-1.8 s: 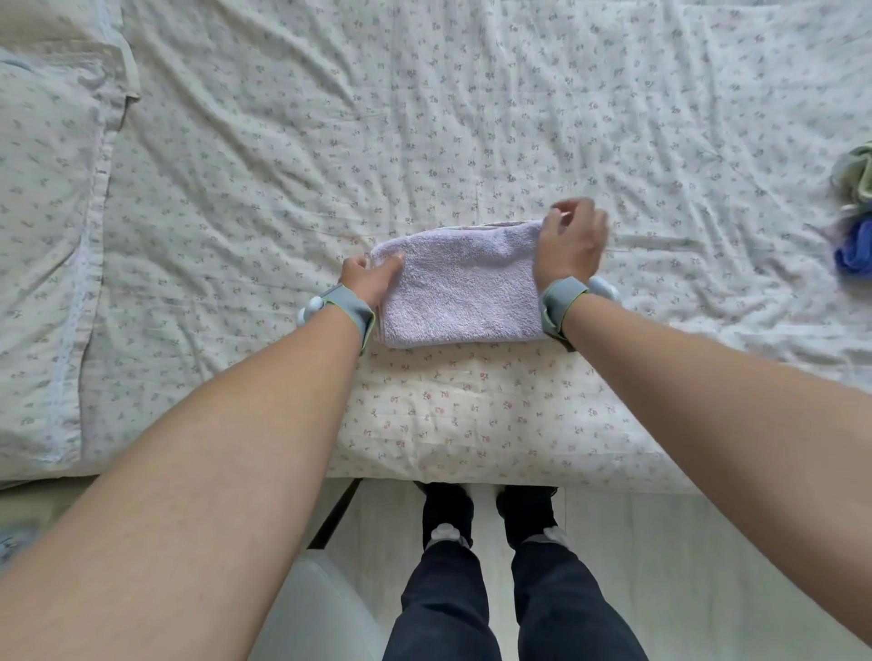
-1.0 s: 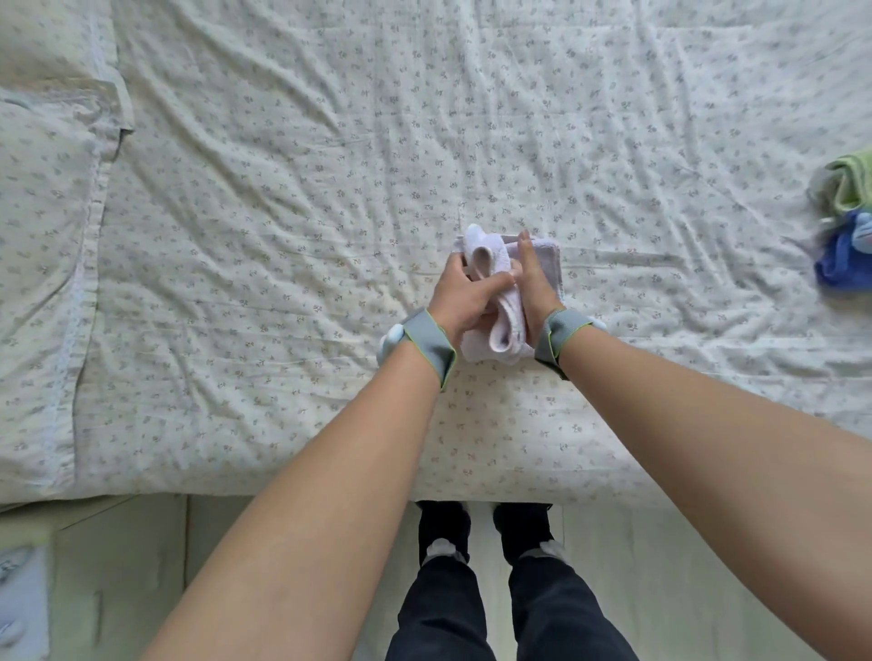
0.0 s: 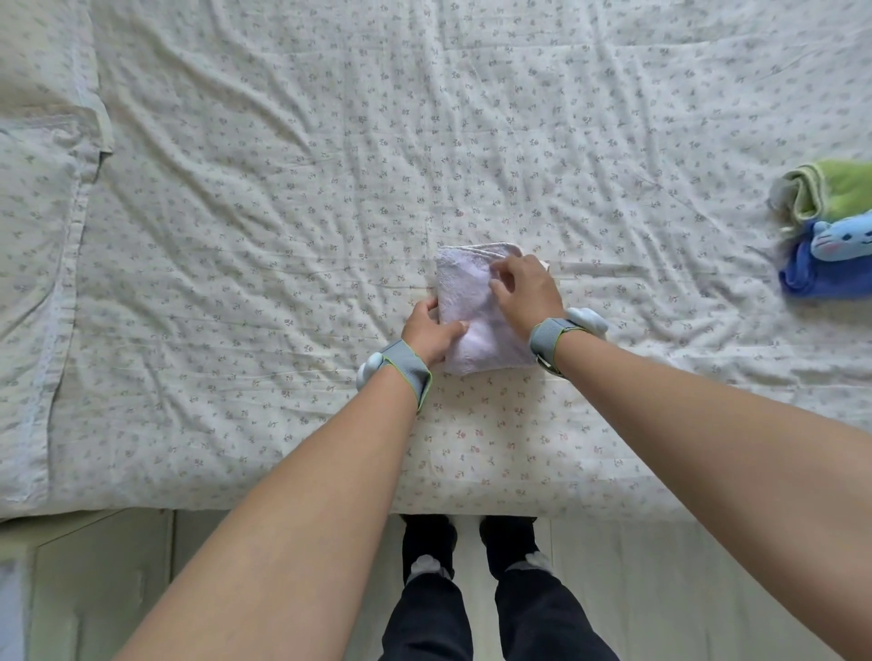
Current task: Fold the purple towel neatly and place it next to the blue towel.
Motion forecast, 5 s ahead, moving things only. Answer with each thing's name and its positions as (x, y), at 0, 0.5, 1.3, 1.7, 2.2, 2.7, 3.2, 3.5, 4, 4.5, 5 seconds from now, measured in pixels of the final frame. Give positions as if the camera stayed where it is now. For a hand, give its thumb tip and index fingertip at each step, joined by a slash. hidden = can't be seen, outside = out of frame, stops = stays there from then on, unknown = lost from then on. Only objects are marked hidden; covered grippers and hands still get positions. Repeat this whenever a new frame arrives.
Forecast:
purple towel: (488, 308) (483, 315) (483, 314) (468, 328) (477, 324) (518, 306) (534, 303) (529, 300) (538, 296) (507, 242) (478, 248)
left hand: (473, 325)/(444, 301) (462, 283)/(413, 269) (448, 340)/(440, 330) (452, 321)/(424, 321) (457, 319)/(441, 313) (500, 289)/(514, 293) (556, 343)/(524, 305) (528, 373)/(532, 315) (544, 341)/(555, 309) (506, 231)/(462, 213) (475, 258)/(459, 263)
right hand: (495, 277)/(495, 269) (516, 296)/(506, 290) (535, 258)/(545, 238) (495, 267)/(472, 279) (509, 276)/(489, 280) (509, 277)/(510, 290) (541, 293)/(539, 287) (541, 271)/(541, 278) (556, 271)/(563, 282) (558, 243)/(535, 256) (505, 247)/(515, 245)

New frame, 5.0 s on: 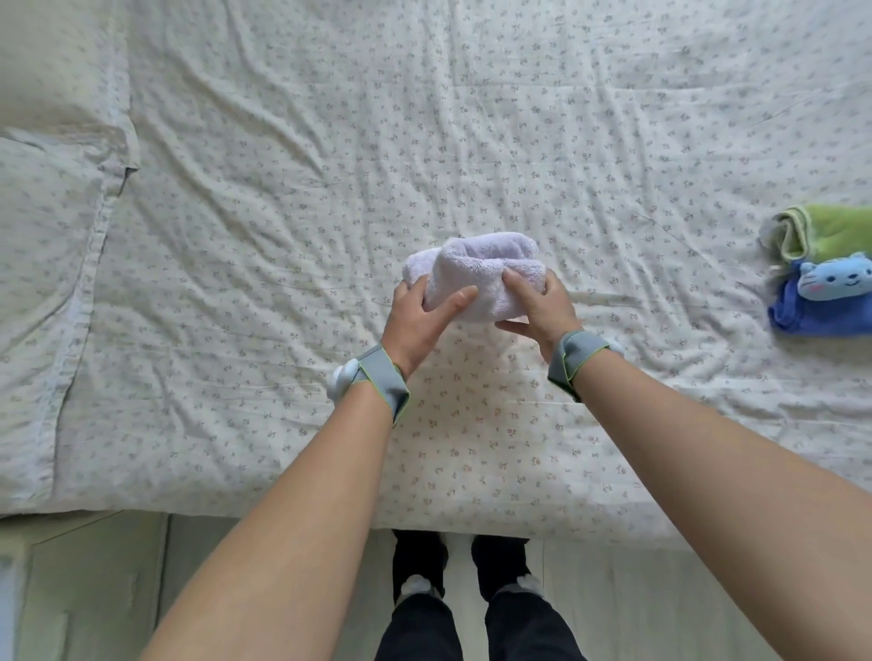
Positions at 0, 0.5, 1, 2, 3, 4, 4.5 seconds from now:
purple towel: (477, 275) (467, 356) (463, 366) (467, 356) (485, 310) (640, 369) (830, 382)
left hand: (473, 286)/(458, 289) (429, 379)/(430, 348) (456, 393)/(447, 386) (437, 333)/(420, 345) (462, 345)/(462, 346) (619, 341)/(599, 328) (835, 374)/(757, 350)
right hand: (502, 275)/(512, 273) (476, 357)/(491, 303) (481, 404)/(483, 359) (495, 331)/(513, 326) (468, 323)/(476, 321) (685, 383)/(675, 369) outside/(851, 375)

